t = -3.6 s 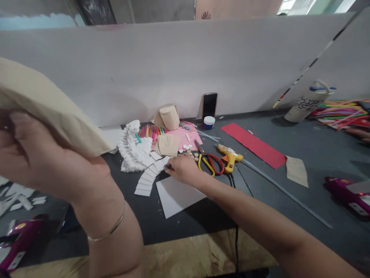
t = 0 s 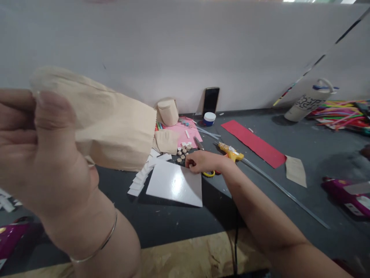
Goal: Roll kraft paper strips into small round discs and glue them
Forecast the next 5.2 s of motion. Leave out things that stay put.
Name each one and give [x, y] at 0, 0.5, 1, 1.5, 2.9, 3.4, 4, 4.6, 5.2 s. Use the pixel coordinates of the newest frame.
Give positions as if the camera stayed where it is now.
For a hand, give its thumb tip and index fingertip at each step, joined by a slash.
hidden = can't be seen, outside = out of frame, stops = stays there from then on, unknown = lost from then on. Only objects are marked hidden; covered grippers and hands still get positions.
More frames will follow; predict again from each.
kraft paper piece: hidden hidden [185, 137] [196, 153] [192, 189] [189, 185] stops
white rectangular card: [175, 184] [186, 190] stops
right hand: [195, 169]/[188, 169] [191, 160]/[188, 161] unknown

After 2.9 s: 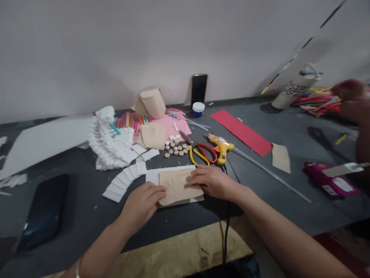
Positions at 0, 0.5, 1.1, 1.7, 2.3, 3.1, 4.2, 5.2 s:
left hand: [156, 198]/[167, 197] [158, 192]/[161, 197] [160, 188]/[155, 197] [163, 188]/[156, 198] [162, 188]/[155, 197] [190, 219]/[183, 186] [179, 218]/[176, 186] [182, 214]/[174, 183]
right hand: [197, 183]/[186, 188] [193, 185]/[192, 188] [192, 182]/[199, 187] [193, 182]/[201, 187] [192, 180]/[202, 186] [192, 181]/[201, 186] [176, 225]/[181, 186] [196, 219]/[197, 189]

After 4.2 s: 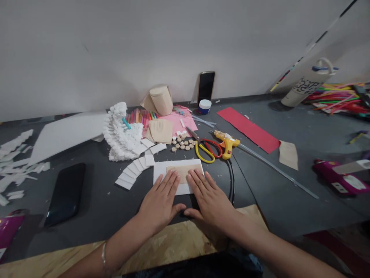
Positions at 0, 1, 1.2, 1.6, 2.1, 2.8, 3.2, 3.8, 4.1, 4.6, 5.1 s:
kraft paper piece: [183, 174] [186, 175] [187, 176] [181, 182] [190, 159] [175, 167] [166, 165] [150, 161] [152, 161] [157, 161] [158, 161]
scissors with red and yellow handles: [204, 147] [204, 147] [204, 147] [204, 147] [204, 147] [202, 147] [220, 144] [198, 192] [197, 191] [199, 186] [198, 182]
left hand: [185, 206]/[182, 176] [188, 202]/[181, 174] [186, 199]/[180, 175] [182, 196]/[178, 182] [164, 160]/[176, 153] [172, 161]/[177, 159] [163, 160]/[168, 155] [145, 156]/[149, 151] [147, 156]/[151, 152] [158, 156]/[161, 153] [168, 161]/[166, 156]
right hand: [182, 211]/[187, 177] [201, 208]/[202, 181] [211, 198]/[208, 181] [188, 192]/[186, 187] [199, 155]/[200, 160] [207, 151]/[206, 146] [218, 156]/[208, 138] [208, 186]/[192, 209] [204, 185]/[192, 208] [203, 179]/[189, 199] [203, 172]/[190, 197]

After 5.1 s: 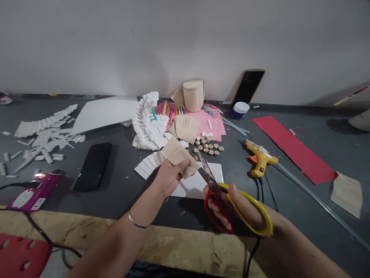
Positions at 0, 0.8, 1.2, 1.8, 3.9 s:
kraft paper piece: [180, 157] [179, 156] [179, 156] [182, 159] [190, 167]
left hand: [192, 160]/[189, 153] [190, 158]/[187, 152] [190, 159]/[188, 152] [191, 160]/[190, 154] [194, 162]/[194, 159]

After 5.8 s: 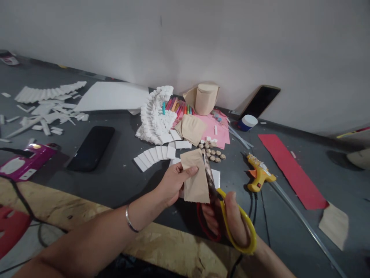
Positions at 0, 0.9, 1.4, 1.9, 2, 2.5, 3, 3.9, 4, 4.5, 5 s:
kraft paper piece: [195, 176] [196, 180] [195, 179] [197, 181] [197, 180] [194, 169] [198, 169] [196, 181] stops
scissors with red and yellow handles: [218, 202] [221, 198] [224, 195] [241, 189] [244, 180] [234, 170] [240, 173] stops
left hand: [200, 167]/[199, 166] [204, 171]/[202, 170] [204, 171]/[202, 172] [206, 173]/[205, 172] [205, 172]/[203, 168] [192, 161]/[193, 154] [190, 160]/[196, 156] [179, 179]/[185, 180] [179, 183]/[184, 184] stops
right hand: [230, 190]/[212, 215] [236, 184]/[213, 212] [246, 182]/[207, 199] [257, 175]/[223, 186] [244, 173]/[229, 175] [241, 174]/[241, 164] [206, 187]/[207, 176] [214, 187]/[209, 189] [214, 189]/[208, 192] [208, 192]/[206, 191] [211, 191]/[207, 191]

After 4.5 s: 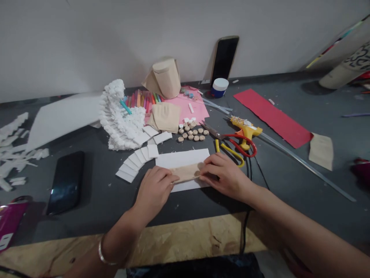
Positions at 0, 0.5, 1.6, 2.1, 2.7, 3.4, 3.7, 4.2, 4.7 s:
kraft paper piece: [187, 173] [186, 173] [185, 173] [186, 171] [191, 174] [167, 154] [177, 160] [193, 169] [185, 170]
kraft paper strip: hidden hidden hidden hidden hidden [189, 157] [210, 136] [221, 120] [221, 120]
left hand: [171, 180]/[178, 179] [172, 179]/[176, 179] [170, 173]/[164, 179] [174, 178]/[170, 167] [178, 180]/[177, 178] [156, 173]/[157, 169] [171, 182]/[178, 175] [174, 177]/[182, 173] [170, 176]/[177, 175]
right hand: [201, 176]/[199, 176] [203, 174]/[200, 175] [202, 170]/[210, 173] [205, 171]/[203, 166] [207, 175]/[204, 170] [211, 170]/[212, 168] [230, 148]/[231, 147] [199, 181]/[191, 162] [200, 174]/[198, 176]

